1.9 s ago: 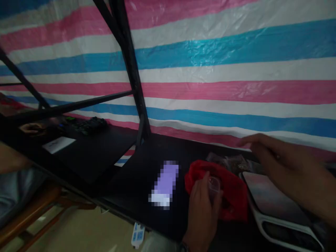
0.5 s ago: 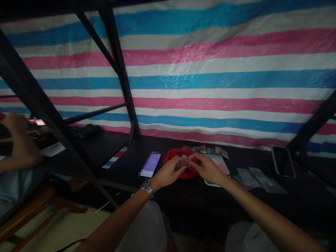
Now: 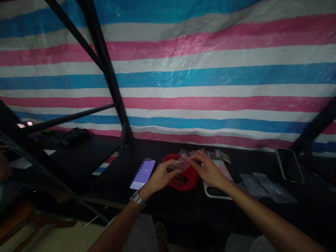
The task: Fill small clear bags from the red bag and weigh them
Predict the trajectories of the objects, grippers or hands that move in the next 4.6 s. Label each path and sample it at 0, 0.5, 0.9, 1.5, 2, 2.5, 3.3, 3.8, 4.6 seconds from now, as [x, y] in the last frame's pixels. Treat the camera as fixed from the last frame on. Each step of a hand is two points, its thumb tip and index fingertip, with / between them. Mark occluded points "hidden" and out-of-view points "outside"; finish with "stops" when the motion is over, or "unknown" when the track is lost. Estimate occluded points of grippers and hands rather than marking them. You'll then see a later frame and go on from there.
small clear zip bag: [182, 164] [181, 166] [170, 160] [176, 184] [175, 175] [177, 172] [175, 172] [160, 172] [165, 189]
small clear plastic scoop cup: hidden hidden hidden [187, 169] [189, 179] [187, 170] [179, 163] [177, 172] [189, 184]
left hand: [181, 169]/[181, 166] [194, 165]/[191, 163] [168, 155]/[171, 152] [182, 175]/[182, 179] [177, 163]/[179, 166] [180, 172]/[176, 162] [182, 173]/[178, 159] [162, 161]/[160, 160] [166, 173]/[168, 174]
right hand: [190, 160]/[188, 162] [188, 162]/[185, 162] [181, 169]/[179, 164] [190, 171]/[187, 168] [191, 184]/[184, 181] [190, 170]/[184, 168] [183, 167]/[178, 157] [182, 176]/[176, 170] [194, 190]/[187, 187]

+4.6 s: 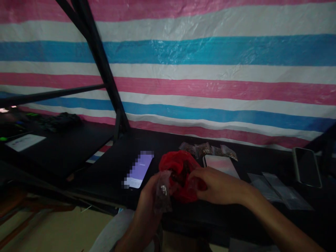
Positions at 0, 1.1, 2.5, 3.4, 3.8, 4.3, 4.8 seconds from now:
small clear zip bag: [163, 192] hidden [166, 176] [177, 162] [176, 160] [172, 165] [161, 158]
small clear plastic scoop cup: [193, 185] [174, 171] [181, 173] [185, 156] [184, 150] [185, 165] [184, 164]
right hand: [198, 193]/[189, 188] [177, 173]/[173, 167] [183, 172]/[180, 170] [186, 161]/[183, 153] [187, 156]/[185, 147] [187, 166]/[185, 162] [187, 162]/[185, 157]

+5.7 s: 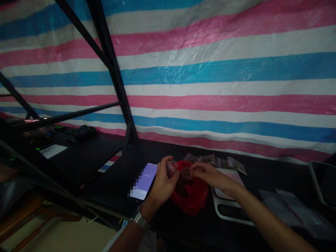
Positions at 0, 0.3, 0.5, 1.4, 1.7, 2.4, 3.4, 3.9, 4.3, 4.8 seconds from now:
small clear zip bag: [171, 169] [180, 172] [180, 173] [163, 176] [165, 182] [166, 186] [172, 180] [161, 177] [163, 178] [162, 174]
small clear plastic scoop cup: [187, 174] [197, 166] [185, 162] [188, 178] [182, 189] [182, 183] [176, 170] [176, 182] [181, 173] [177, 170]
left hand: [177, 170]/[172, 158] [182, 174]/[182, 165] [182, 175]/[183, 164] [169, 165]/[165, 165] [171, 174]/[170, 174] [169, 171]/[170, 176] [181, 180]/[179, 172] [169, 172]/[165, 170] [171, 169]/[166, 167] [167, 163]/[164, 162]
right hand: [190, 171]/[188, 173] [189, 168]/[188, 166] [187, 172]/[184, 169] [191, 181]/[187, 180] [187, 193]/[183, 192] [181, 188]/[180, 187] [181, 177]/[178, 171] [178, 186]/[176, 184] [183, 175]/[181, 170] [179, 171]/[177, 169]

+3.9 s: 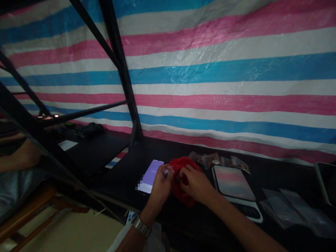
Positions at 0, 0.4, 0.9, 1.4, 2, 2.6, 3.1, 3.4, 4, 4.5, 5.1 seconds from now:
small clear zip bag: [167, 173] [169, 173] [168, 170] [168, 170] [177, 171] [178, 174] [172, 167] [176, 169] [188, 173] [186, 174] [189, 179]
small clear plastic scoop cup: [181, 178] [185, 169] [181, 167] [189, 175] [193, 167] [182, 163] [190, 175] hidden hidden hidden hidden
left hand: [175, 167]/[170, 166] [177, 165]/[172, 164] [172, 159]/[170, 158] [171, 158]/[168, 162] [184, 169]/[179, 161] [189, 172]/[183, 163] [180, 171]/[170, 159] [181, 182]/[174, 159] [181, 161]/[182, 162] [187, 165]/[186, 165] [191, 168]/[189, 169]
right hand: [183, 181]/[181, 180] [188, 171]/[186, 167] [183, 168]/[182, 166] [190, 182]/[186, 177] [195, 166]/[193, 165] [186, 169]/[183, 164] [193, 173]/[193, 174] [185, 174]/[183, 174] [192, 163]/[191, 164] [190, 165]/[189, 167] [190, 168]/[188, 171]

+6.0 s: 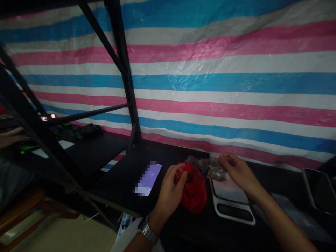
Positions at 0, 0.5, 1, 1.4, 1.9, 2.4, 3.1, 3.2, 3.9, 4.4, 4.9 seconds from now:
small clear zip bag: [216, 169] [227, 184] [227, 184] [227, 184] [228, 185] [198, 178] [193, 181] stops
left hand: [185, 171]/[187, 166] [183, 170]/[185, 171] [177, 164]/[184, 165] [189, 179]/[194, 182] [189, 178]/[194, 181] [202, 178]/[202, 180] [197, 177]/[193, 187] [198, 179]/[194, 188] [199, 182]/[198, 191] [196, 181]/[199, 188] [195, 182]/[194, 189]
right hand: [213, 159]/[212, 161] [228, 172]/[226, 173] [230, 164]/[225, 163] [232, 164]/[226, 163] [230, 173]/[231, 176] [199, 182]/[202, 184] [194, 182]/[195, 186] [193, 180]/[194, 187] [195, 183]/[196, 188] [197, 183]/[193, 184] [198, 178]/[197, 183]

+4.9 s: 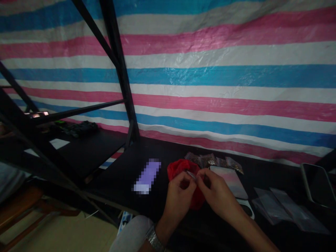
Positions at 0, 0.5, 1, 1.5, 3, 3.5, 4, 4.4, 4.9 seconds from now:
small clear zip bag: [193, 180] [197, 182] [191, 176] [188, 177] [195, 179] [193, 179] [193, 182] [195, 186] [201, 191]
left hand: [195, 179]/[194, 186] [193, 177]/[190, 184] [181, 176]/[181, 172] [186, 184]/[183, 175] [190, 176]/[187, 170] [188, 172]/[189, 171] [191, 174]/[193, 176] [195, 177]/[197, 181] [196, 180]/[200, 184]
right hand: [198, 175]/[197, 180] [200, 168]/[200, 174] [191, 174]/[188, 167] [189, 175]/[184, 166] [196, 176]/[198, 169] [200, 173]/[200, 177] [196, 175]/[195, 179] [196, 178]/[193, 180] [201, 180]/[198, 182]

